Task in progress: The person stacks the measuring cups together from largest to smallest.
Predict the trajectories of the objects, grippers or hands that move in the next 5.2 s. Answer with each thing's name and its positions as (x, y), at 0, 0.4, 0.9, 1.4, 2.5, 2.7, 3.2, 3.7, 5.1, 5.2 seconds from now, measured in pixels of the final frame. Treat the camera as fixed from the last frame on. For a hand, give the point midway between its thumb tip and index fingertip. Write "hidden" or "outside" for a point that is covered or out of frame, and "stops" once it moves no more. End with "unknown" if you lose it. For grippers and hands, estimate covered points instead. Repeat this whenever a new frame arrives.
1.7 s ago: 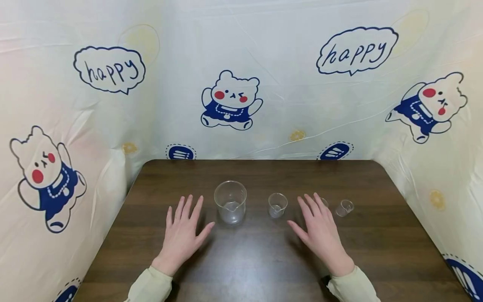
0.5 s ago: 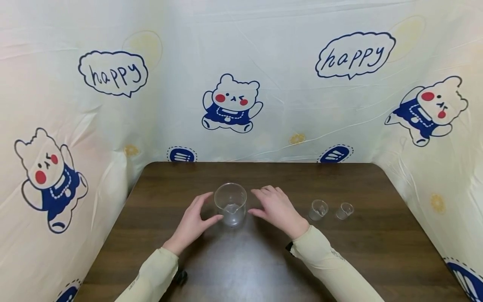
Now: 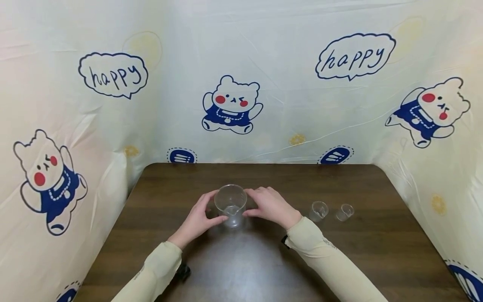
large clear measuring cup: (231, 206) (230, 205) (231, 205) (232, 208) (248, 221) (252, 224) (261, 230) (265, 233) stops
left hand: (215, 205) (218, 204) (219, 202) (220, 205) (236, 219) (240, 221) (248, 227) (253, 231) stops
right hand: (236, 205) (234, 204) (233, 203) (234, 207) (250, 222) (255, 225) (263, 229) (268, 234) stops

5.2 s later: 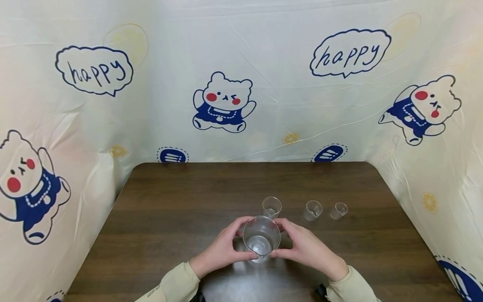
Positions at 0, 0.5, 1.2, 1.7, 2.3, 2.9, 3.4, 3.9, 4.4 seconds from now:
right hand: (264, 240) (264, 240) (264, 240) (274, 213) (264, 207) stops

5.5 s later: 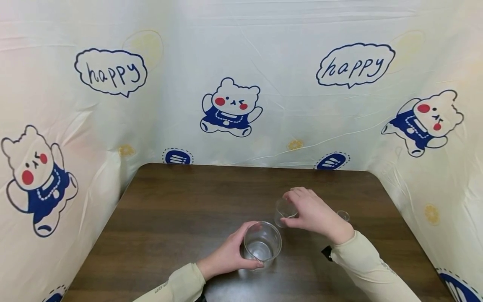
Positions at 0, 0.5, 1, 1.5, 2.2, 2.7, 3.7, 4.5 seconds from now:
medium clear measuring cup: (285, 212) (286, 212) (284, 213) (281, 215) (271, 226) (267, 233) (263, 240) (261, 243)
right hand: (276, 210) (277, 210) (274, 211) (272, 214) (262, 226) (258, 235) (252, 242) (251, 244)

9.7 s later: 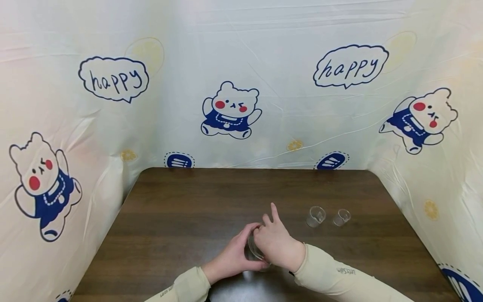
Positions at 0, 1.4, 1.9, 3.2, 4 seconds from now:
right hand: (254, 248) (254, 246) (255, 246) (285, 229) (307, 216)

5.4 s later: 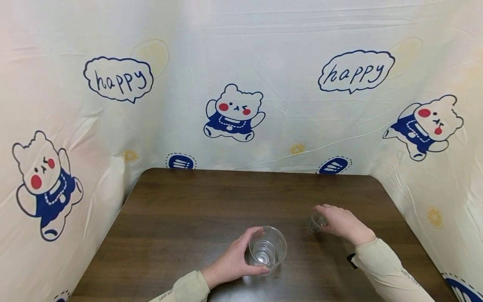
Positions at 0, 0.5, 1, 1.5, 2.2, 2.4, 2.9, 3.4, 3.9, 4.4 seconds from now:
small clear measuring cup: (316, 221) (316, 221) (317, 222) (319, 226) (316, 228) (316, 228) (313, 230) (305, 228) (294, 224) (284, 226)
right hand: (311, 220) (311, 221) (312, 221) (313, 224) (312, 226) (312, 226) (309, 230) (300, 227) (288, 226) (277, 229)

